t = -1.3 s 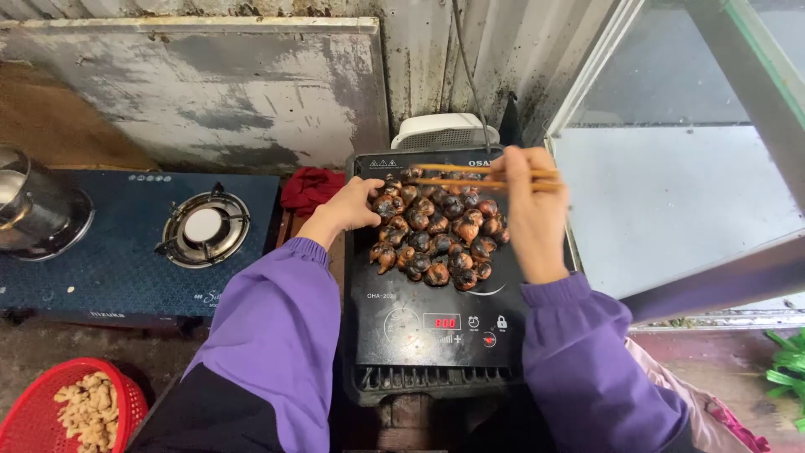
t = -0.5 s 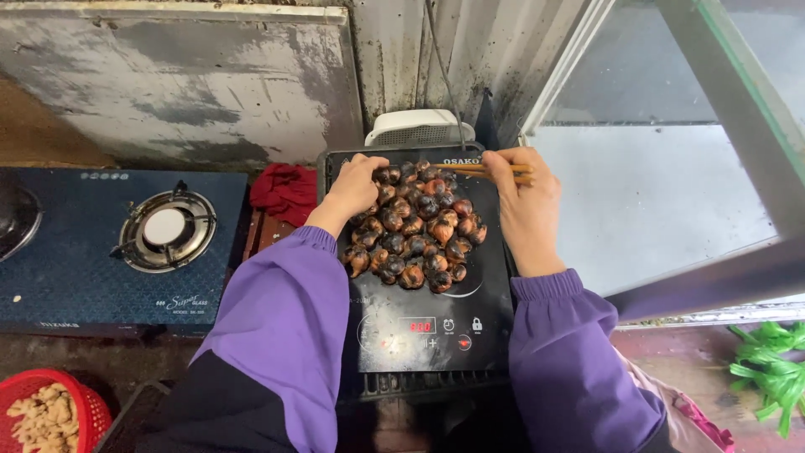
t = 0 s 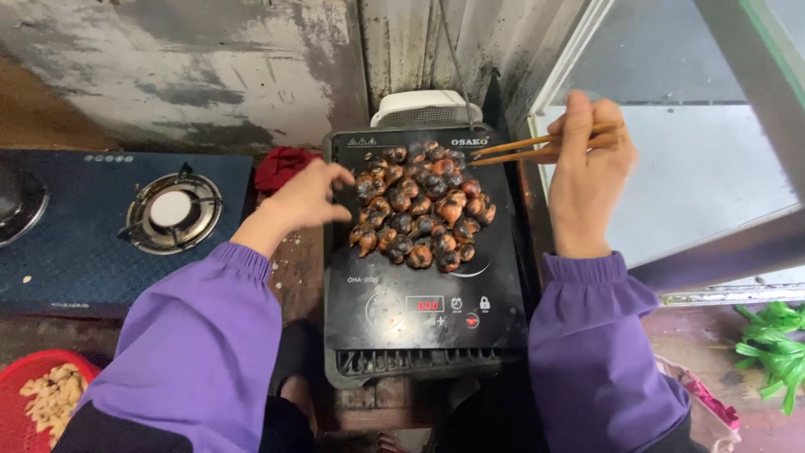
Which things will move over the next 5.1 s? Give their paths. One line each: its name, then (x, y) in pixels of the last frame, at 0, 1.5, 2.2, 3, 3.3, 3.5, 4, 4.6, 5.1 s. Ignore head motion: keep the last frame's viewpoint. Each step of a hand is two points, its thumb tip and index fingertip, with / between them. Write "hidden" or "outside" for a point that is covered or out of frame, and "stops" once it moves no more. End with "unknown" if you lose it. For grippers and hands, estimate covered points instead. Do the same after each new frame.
pair of wooden chopsticks: (546, 146) (543, 160) (525, 155) (498, 162) (509, 157) (490, 166) (511, 160) (528, 156) (549, 155)
left hand: (349, 220)/(350, 186) (309, 197)/(287, 168) (286, 182)/(254, 174) (288, 188)/(260, 179) (291, 190)/(265, 180) (298, 194)/(272, 183) (312, 187)/(286, 175) (369, 168)/(352, 156) (401, 170)/(401, 155)
right hand: (589, 96)/(566, 132) (580, 99)/(563, 141) (550, 102)/(538, 138) (510, 115)/(506, 149) (529, 108)/(523, 141) (482, 131)/(492, 157) (522, 112)/(520, 146) (583, 105)/(553, 145) (602, 99)/(571, 141)

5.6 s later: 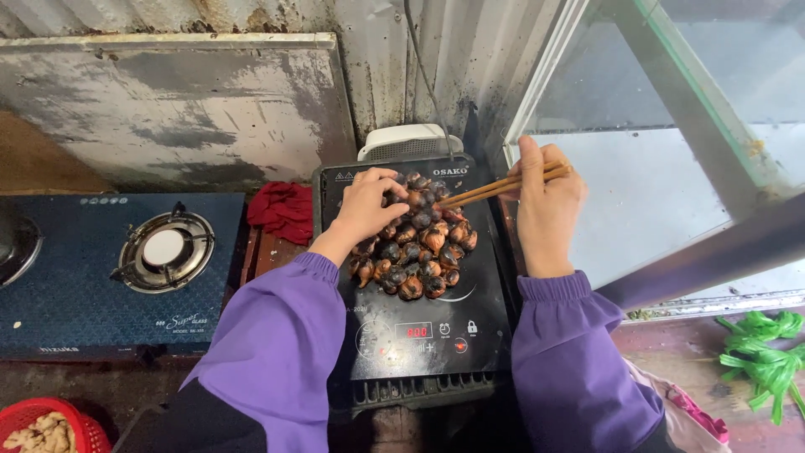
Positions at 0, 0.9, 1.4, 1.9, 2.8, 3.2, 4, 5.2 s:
pair of wooden chopsticks: (503, 186) (502, 189) (508, 190) (507, 188) (499, 192) (502, 175) (470, 179) (519, 232)
left hand: (406, 209)/(403, 198) (404, 220)/(412, 212) (404, 204)/(409, 180) (371, 195)/(352, 171) (399, 197)/(389, 201) (288, 146)/(301, 145) (340, 198)/(333, 184) (342, 221)/(336, 213)
right hand: (529, 138)/(517, 175) (526, 140)/(515, 175) (539, 143)/(524, 176) (553, 134)/(534, 166) (531, 136)/(519, 175) (538, 134)/(522, 164) (492, 144)/(487, 169) (519, 173)/(522, 212)

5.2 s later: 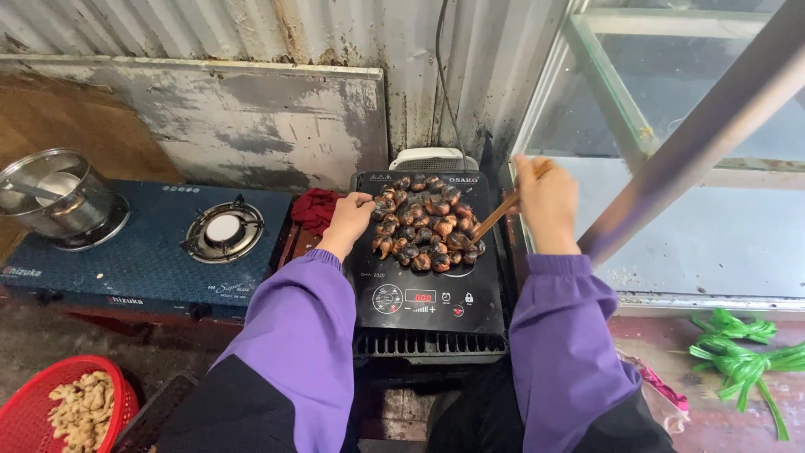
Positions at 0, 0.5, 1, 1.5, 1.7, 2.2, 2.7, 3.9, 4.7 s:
pair of wooden chopsticks: (506, 206) (486, 184) (482, 183) (490, 171) (477, 174) (484, 176) (491, 182) (459, 188) (491, 180)
left hand: (372, 204)/(368, 200) (380, 198)/(371, 193) (390, 179)/(382, 179) (394, 170)/(387, 173) (397, 173)/(389, 177) (401, 172)/(393, 177) (389, 170)/(383, 180) (365, 184)/(359, 193) (365, 187)/(360, 196)
right hand: (506, 160)/(509, 192) (494, 149)/(498, 174) (489, 152)/(489, 177) (510, 140)/(504, 165) (487, 148)/(487, 171) (490, 154)/(491, 169) (504, 147)/(506, 172) (463, 153)/(466, 176) (525, 138)/(511, 165)

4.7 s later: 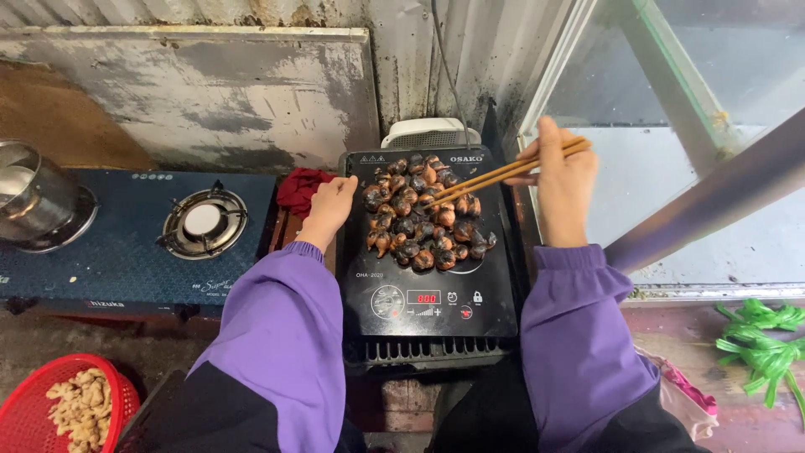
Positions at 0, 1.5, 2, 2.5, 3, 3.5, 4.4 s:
pair of wooden chopsticks: (506, 172) (484, 173) (515, 155) (479, 174) (471, 167) (468, 171) (481, 162)
left hand: (355, 176)/(349, 184) (365, 179)/(359, 187) (193, 1)/outside (69, 247)/outside (391, 389)/(409, 328) (434, 342)/(443, 292) (428, 327)/(426, 295)
right hand: (548, 120)/(529, 154) (502, 129)/(498, 159) (556, 119)/(537, 143) (504, 134)/(491, 160) (489, 140)/(488, 163) (476, 145)/(478, 170) (497, 128)/(488, 155)

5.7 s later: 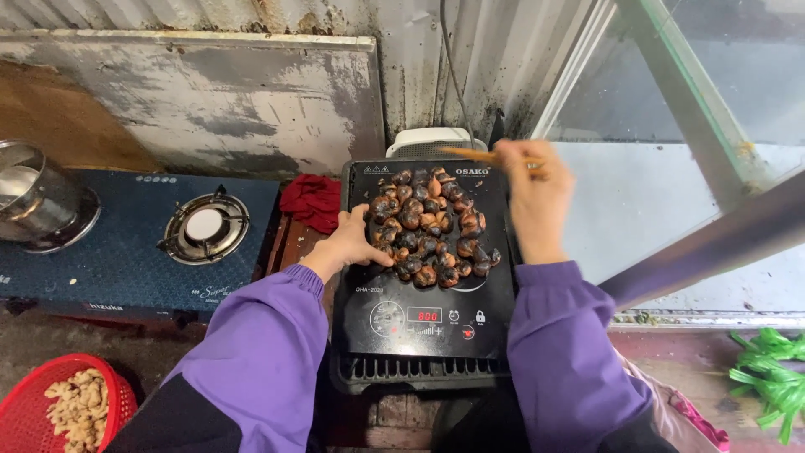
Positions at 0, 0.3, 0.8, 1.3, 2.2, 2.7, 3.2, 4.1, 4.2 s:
pair of wooden chopsticks: (488, 157) (531, 192) (524, 199) (539, 196) (521, 210) (529, 214) (517, 222) (541, 181) (519, 178)
left hand: (390, 263)/(363, 208) (386, 268)/(360, 203) (426, 246)/(421, 209) (456, 238)/(450, 219) (390, 294)/(365, 223) (395, 280)/(375, 220) (415, 281)/(382, 218) (420, 244)/(382, 180) (393, 200)/(359, 173)
right hand: (503, 138)/(499, 153) (540, 138)/(543, 173) (533, 150)/(538, 180) (554, 142)/(551, 176) (521, 155)/(537, 188) (542, 152)/(551, 190) (521, 161)/(526, 200) (560, 138)/(556, 169) (520, 148)/(530, 168)

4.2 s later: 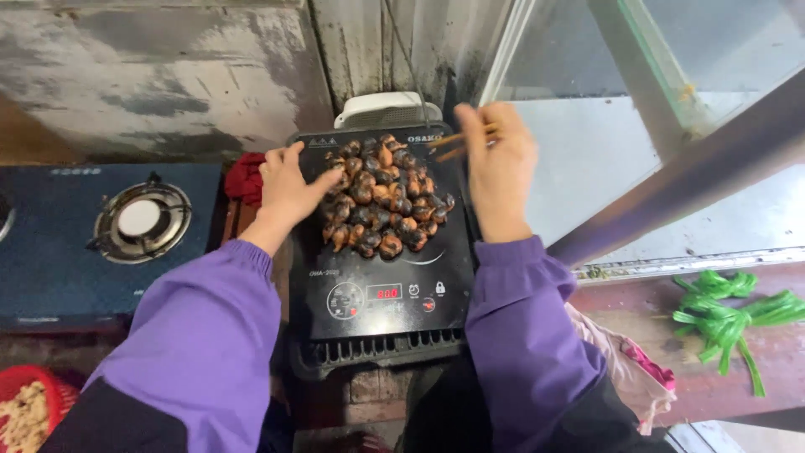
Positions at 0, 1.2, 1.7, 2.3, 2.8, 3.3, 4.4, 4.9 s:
pair of wooden chopsticks: (463, 141) (438, 136) (447, 141) (457, 142) (465, 139) (449, 146) (459, 144) (445, 138)
left hand: (339, 175)/(301, 147) (372, 100)/(364, 118) (321, 110)/(321, 129) (247, 263)/(290, 247) (343, 183)/(333, 162) (373, 158)/(364, 159) (355, 155)/(362, 151) (358, 164)/(360, 148)
right hand: (461, 108)/(473, 129) (436, 114)/(443, 128) (473, 100)/(463, 125) (488, 100)/(471, 134) (500, 96)/(488, 129) (462, 103)/(464, 138) (483, 99)/(475, 131) (452, 106)/(453, 126)

